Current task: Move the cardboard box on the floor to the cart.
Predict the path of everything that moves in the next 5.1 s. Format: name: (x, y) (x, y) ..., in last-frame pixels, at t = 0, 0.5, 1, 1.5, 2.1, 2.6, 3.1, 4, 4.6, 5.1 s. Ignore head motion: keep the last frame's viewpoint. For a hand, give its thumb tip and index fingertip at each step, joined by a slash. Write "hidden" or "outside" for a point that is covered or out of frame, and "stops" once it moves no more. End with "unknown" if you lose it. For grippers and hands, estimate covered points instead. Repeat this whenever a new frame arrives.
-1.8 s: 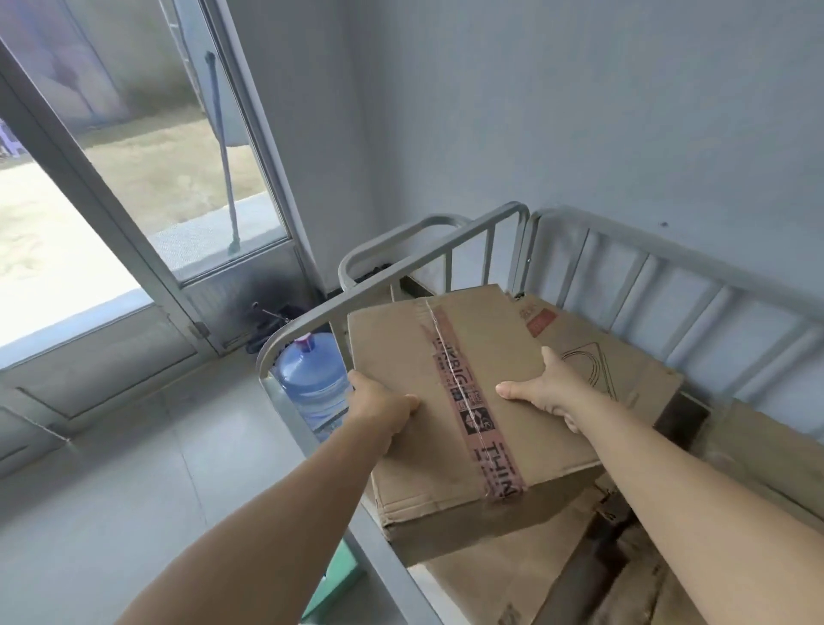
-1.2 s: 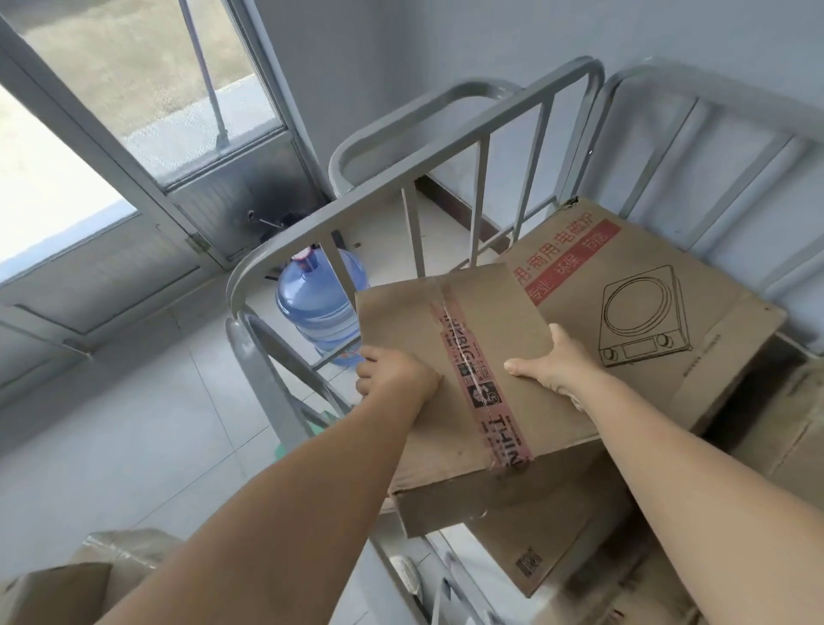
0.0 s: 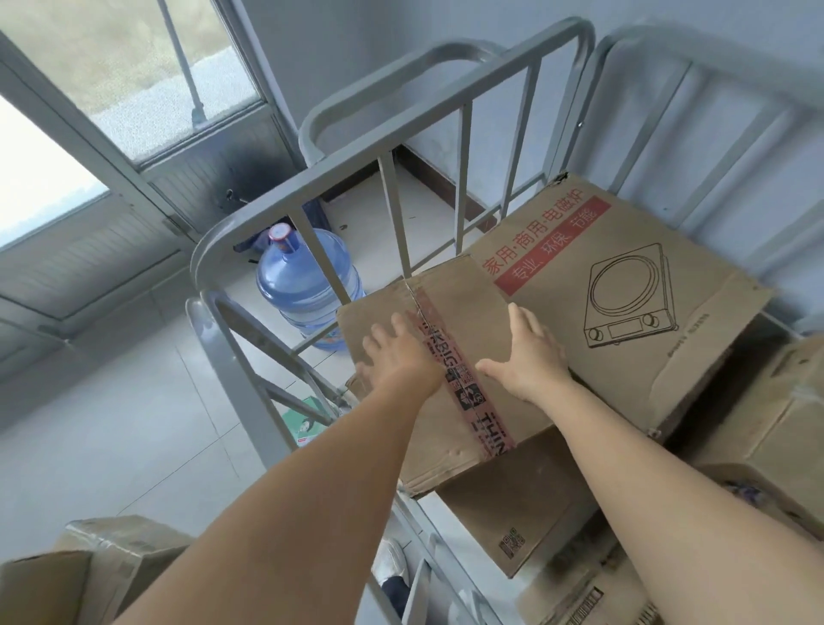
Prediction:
cardboard box with red printed tape: (451, 374) (449, 339) stops
cardboard box with yellow tape cross: (45, 593) (45, 593) (45, 593) (45, 593) (45, 593) (45, 593) (38, 597) outside outside outside
left hand: (437, 364)/(389, 311) (329, 363)/(274, 301) outside outside outside outside outside outside outside outside
right hand: (475, 357)/(516, 295) (375, 346)/(415, 256) outside outside outside outside outside outside outside outside

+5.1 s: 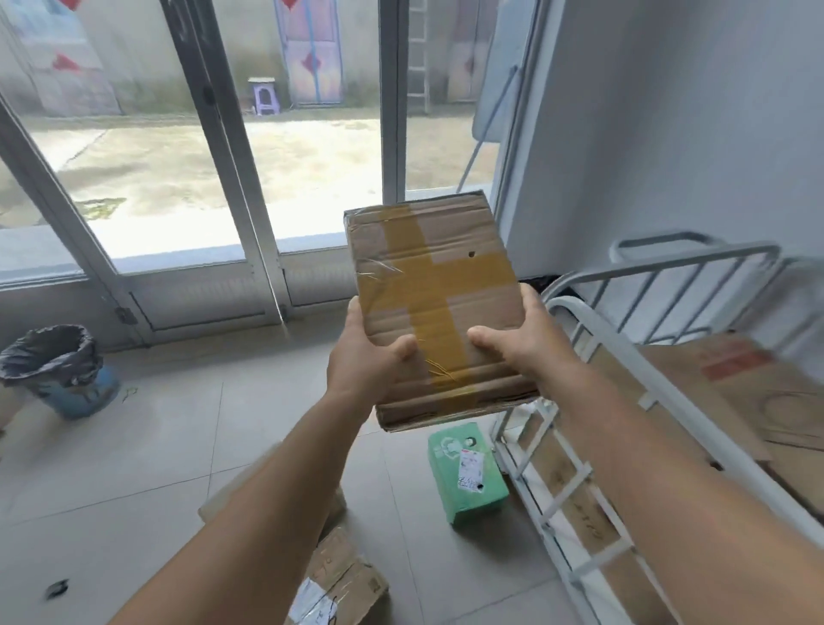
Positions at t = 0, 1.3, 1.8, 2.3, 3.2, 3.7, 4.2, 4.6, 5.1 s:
cardboard box with yellow tape cross: (440, 307) outside outside outside (716, 353) (720, 355) (714, 352) stops
left hand: (418, 343)/(384, 296) outside outside outside (710, 330)/(684, 312) (711, 338)/(682, 305) (617, 318)/(588, 287) (442, 395)/(407, 362) (304, 509)/(276, 496)

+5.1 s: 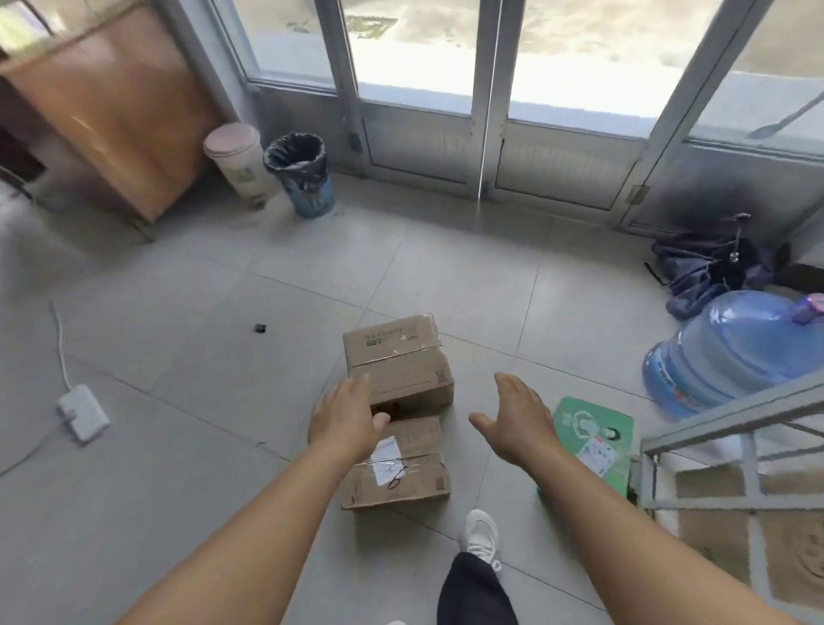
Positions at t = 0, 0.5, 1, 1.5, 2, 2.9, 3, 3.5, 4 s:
SF cardboard box with printed QR code: (397, 363) (397, 363) (393, 357) (397, 361) (401, 325) (492, 245) (530, 247) hidden hidden
left hand: (387, 412)/(371, 382) (355, 383)/(332, 365) (365, 381)/(335, 369) (375, 381)/(348, 370) (373, 346)/(341, 333) (411, 268)/(382, 224) (430, 268)/(402, 209) outside unknown
right hand: (472, 408)/(500, 368) (441, 363)/(455, 341) (416, 372)/(438, 349) (419, 371)/(442, 347) (429, 339)/(453, 312) (562, 284)/(632, 241) (615, 298)/(705, 253) unknown

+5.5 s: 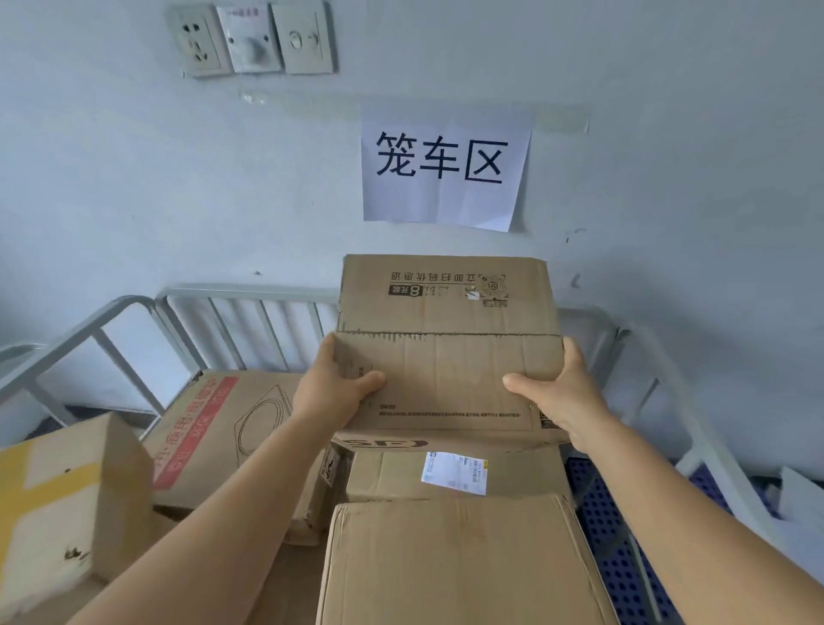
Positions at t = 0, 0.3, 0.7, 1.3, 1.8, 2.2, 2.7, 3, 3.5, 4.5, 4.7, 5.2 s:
SF cardboard box with printed QR code: (448, 350) (464, 368) (470, 386) (471, 408) stops
left hand: (382, 372)/(333, 330) (409, 393)/(367, 362) (423, 396)/(396, 378) (409, 424)/(381, 380) outside/(198, 560) outside unknown
right hand: (507, 377)/(562, 334) (504, 394)/(542, 363) (510, 403)/(534, 384) (478, 427)/(511, 375) outside/(371, 519) outside unknown

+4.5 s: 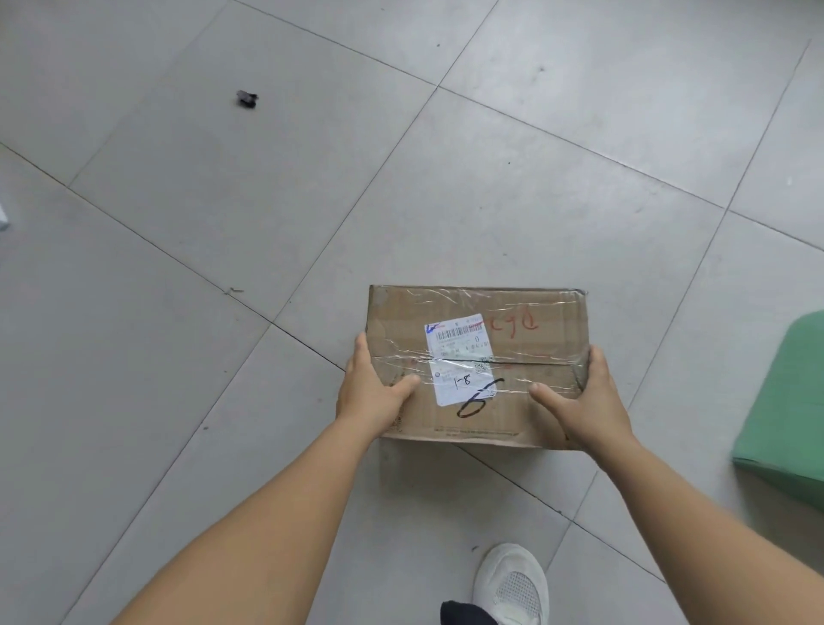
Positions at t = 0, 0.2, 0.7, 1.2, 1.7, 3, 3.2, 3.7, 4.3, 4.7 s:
cardboard box with white label marked 6: (476, 365) (476, 365) (510, 332) hidden hidden hidden hidden hidden hidden hidden
left hand: (419, 377)/(364, 331) (418, 380)/(361, 331) (408, 352)/(307, 258) unknown
right hand: (524, 387)/(576, 350) (524, 385)/(583, 339) (623, 370)/(736, 286) unknown

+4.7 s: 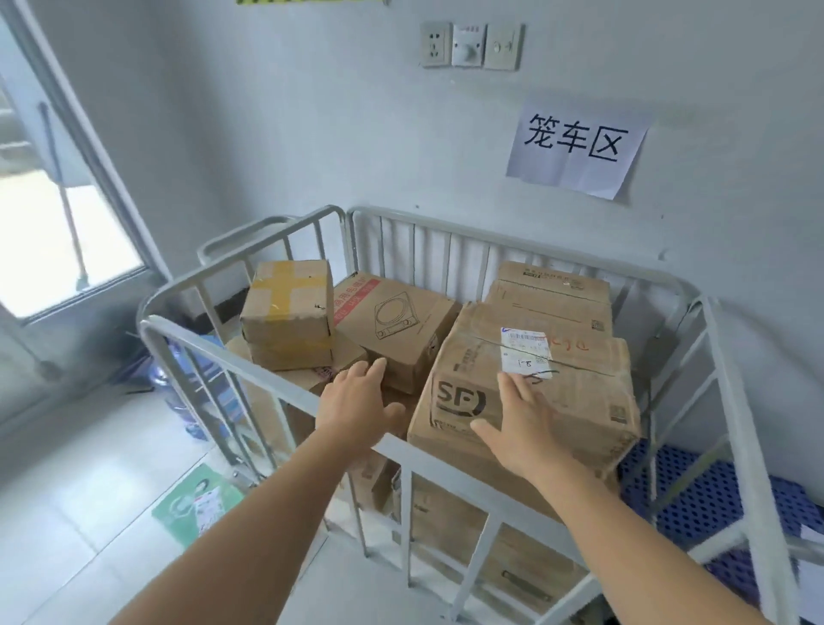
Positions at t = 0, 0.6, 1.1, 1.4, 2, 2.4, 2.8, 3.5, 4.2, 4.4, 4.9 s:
green box with shipping label: (200, 506) (200, 506) (200, 506) (200, 506) (200, 506) (200, 506) (201, 515) (168, 499) (44, 460) outside outside
left hand: (402, 397)/(380, 348) (65, 551)/(32, 502) outside outside (42, 500)/(51, 485) (123, 507)/(131, 480) (177, 516)/(175, 484) (135, 502)/(137, 472) outside/(22, 424) outside outside
right hand: (471, 411)/(502, 363) (149, 514)/(184, 449) (86, 557)/(130, 501) (117, 512)/(157, 477) (146, 515)/(184, 498) (176, 538)/(213, 521) (201, 537)/(244, 524) (168, 520)/(220, 502) (37, 492)/(124, 464) outside/(77, 471) outside/(66, 505)

